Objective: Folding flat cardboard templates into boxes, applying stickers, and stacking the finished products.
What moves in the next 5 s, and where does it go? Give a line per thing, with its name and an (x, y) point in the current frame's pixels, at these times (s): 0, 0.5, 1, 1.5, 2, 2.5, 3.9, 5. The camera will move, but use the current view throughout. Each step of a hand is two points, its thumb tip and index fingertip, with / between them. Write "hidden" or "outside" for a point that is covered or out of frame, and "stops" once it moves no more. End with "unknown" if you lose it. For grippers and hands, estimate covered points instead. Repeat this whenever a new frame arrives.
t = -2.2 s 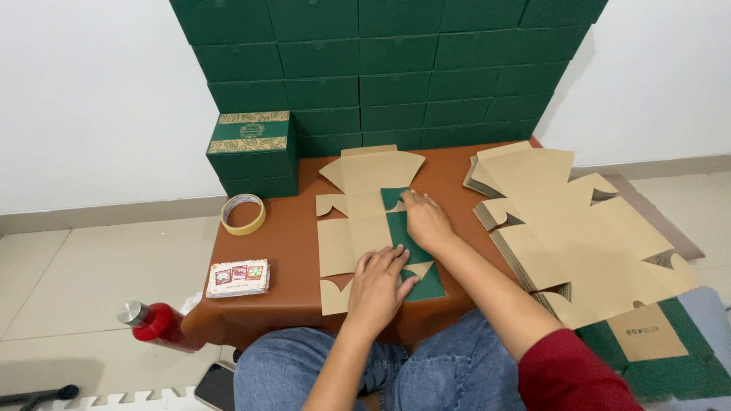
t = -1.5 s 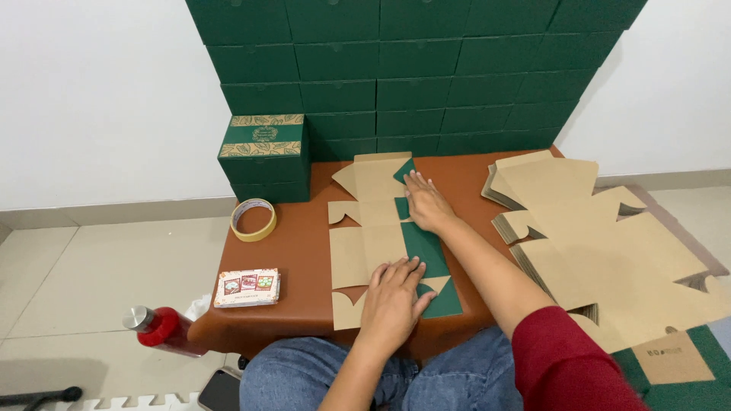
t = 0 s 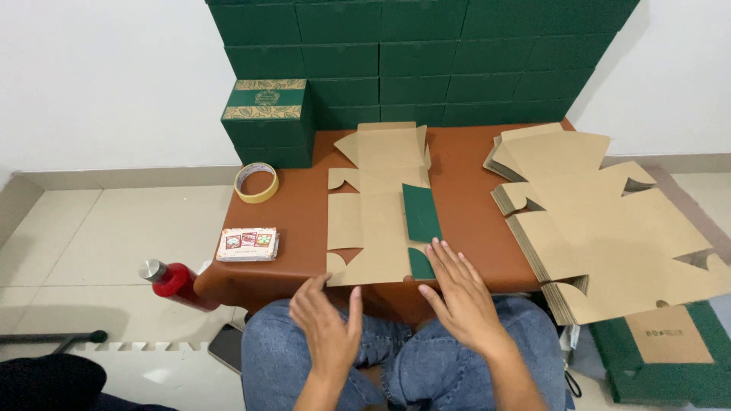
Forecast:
green and kraft cardboard box: (385, 205) (388, 203) (384, 202) (387, 202) (394, 200) (394, 201) (399, 196) (417, 209)
left hand: (359, 292)/(328, 276) (404, 316)/(374, 271) (385, 267)/(373, 236) (382, 269)/(360, 244) (383, 241)/(375, 220) (378, 213)/(374, 186) (382, 173)/(375, 155) (354, 184)/(338, 187)
right hand: (423, 287)/(429, 248) (421, 289)/(432, 248) (421, 289)/(431, 246) (420, 288)/(431, 246) (419, 289)/(432, 247) (418, 288)/(432, 247) (418, 287)/(431, 245) (517, 274)/(508, 239)

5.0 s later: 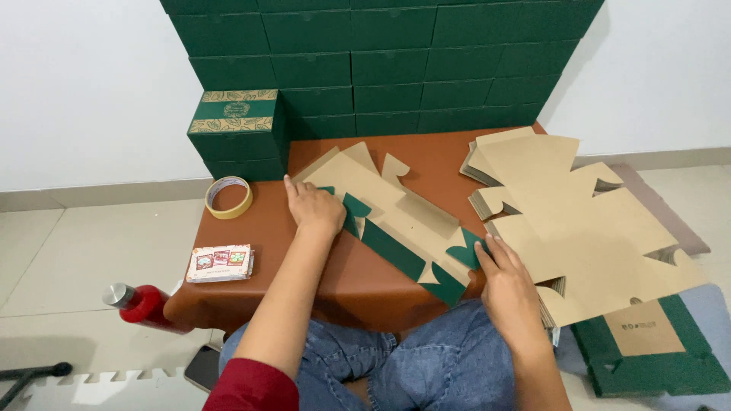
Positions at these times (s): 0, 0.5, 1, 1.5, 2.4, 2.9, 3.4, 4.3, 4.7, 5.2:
green and kraft cardboard box: (391, 219) (391, 222) (386, 218) (381, 216) (378, 219) (397, 221) (372, 234) (368, 226) stops
left hand: (327, 197)/(312, 200) (394, 262)/(395, 255) (385, 254)/(388, 255) (381, 250)/(384, 254) (389, 260)/(394, 265) (359, 257)/(371, 261) (374, 322)/(382, 321) (356, 299)/(356, 296) (354, 302)/(354, 301) (367, 287)/(367, 274)
right hand: (491, 278)/(480, 244) (454, 311)/(464, 297) (436, 282)/(431, 274) (430, 271)/(429, 265) (458, 255)/(437, 246) (491, 252)/(484, 241) (437, 335)/(416, 325) (395, 276)/(380, 265) (396, 272)/(385, 267) (388, 271)/(378, 269)

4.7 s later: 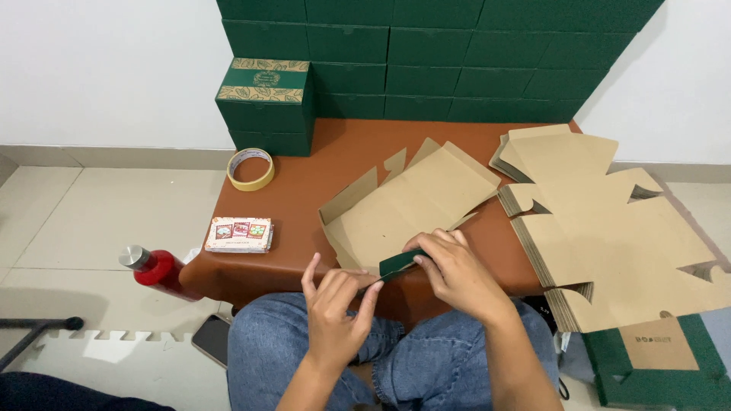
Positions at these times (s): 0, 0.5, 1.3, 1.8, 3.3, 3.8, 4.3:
green and kraft cardboard box: (402, 212) (401, 208) (403, 199) (401, 195) (416, 191) (412, 184) (420, 187)
left hand: (377, 286)/(378, 285) (391, 272)/(392, 259) (387, 261)/(388, 251) (390, 259)/(390, 253) (351, 243)/(385, 226) (360, 212)/(367, 214) (374, 220)/(387, 215)
right hand: (421, 260)/(410, 254) (413, 258)/(403, 255) (434, 250)/(423, 244) (428, 240)/(416, 248) (409, 252)/(402, 240) (410, 240)/(399, 230) (392, 240)/(385, 226)

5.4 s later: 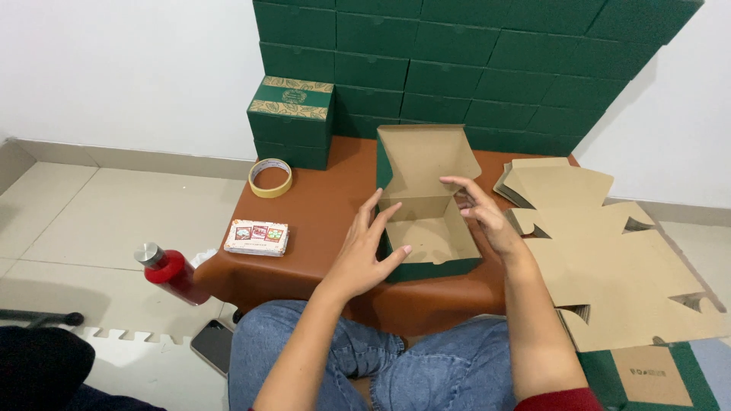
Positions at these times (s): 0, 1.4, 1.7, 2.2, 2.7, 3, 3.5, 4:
small printed sticker card: (257, 235) (259, 234) (257, 231) (349, 223) (422, 233) (421, 227) (420, 234) (420, 234)
left hand: (407, 249)/(400, 204) (244, 249)/(251, 238) (254, 250)/(251, 238) (322, 238)/(335, 229) (400, 221)/(405, 230) (396, 227)/(398, 235) (377, 163)/(375, 134) (377, 192)/(382, 161)
right hand: (459, 219)/(440, 179) (287, 248)/(278, 242) (285, 241)/(280, 241) (382, 227)/(371, 225) (435, 229)/(438, 226) (439, 234)/(436, 234) (477, 168)/(481, 149) (490, 196)/(490, 169)

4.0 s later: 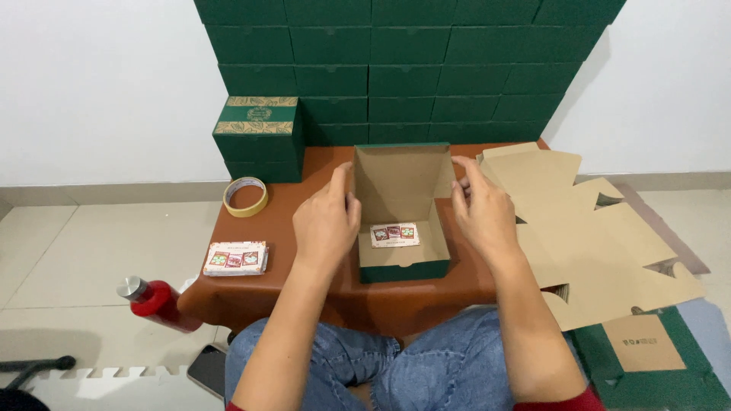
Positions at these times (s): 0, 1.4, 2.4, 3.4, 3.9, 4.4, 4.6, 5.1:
green and kraft cardboard box: (402, 217) (401, 232) (401, 233) (404, 232) (406, 233) (358, 176) (293, 109) (255, 95)
left hand: (345, 196)/(346, 164) (358, 258)/(361, 221) (370, 263)/(371, 245) (369, 257)/(371, 252) (376, 261)/(377, 261) (309, 215)/(305, 193) (239, 147)/(230, 130) (202, 124)/(191, 108)
right hand: (457, 187)/(454, 160) (453, 252)/(430, 221) (445, 252)/(440, 238) (445, 256)/(442, 250) (445, 264)/(442, 252) (392, 226)/(389, 190) (328, 160)/(316, 117) (276, 137)/(258, 94)

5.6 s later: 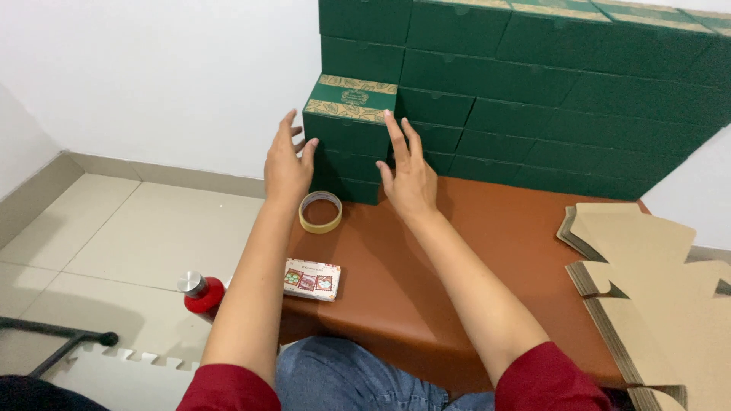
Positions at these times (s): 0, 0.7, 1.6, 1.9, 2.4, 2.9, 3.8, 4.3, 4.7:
flat cardboard box template: (668, 306) (668, 306) (668, 306) (672, 331) (667, 327) (677, 313) (520, 285) (471, 273) (466, 267)
left hand: (313, 142)/(293, 113) (487, 303)/(492, 276) (660, 393)/(664, 377) outside outside outside (494, 371)/(526, 355) (435, 329)/(432, 312) (435, 312)/(444, 279)
right hand: (383, 163)/(388, 114) (497, 314)/(499, 281) outside outside outside outside (610, 394)/(601, 377) (576, 358)/(573, 340) (547, 330)/(560, 308)

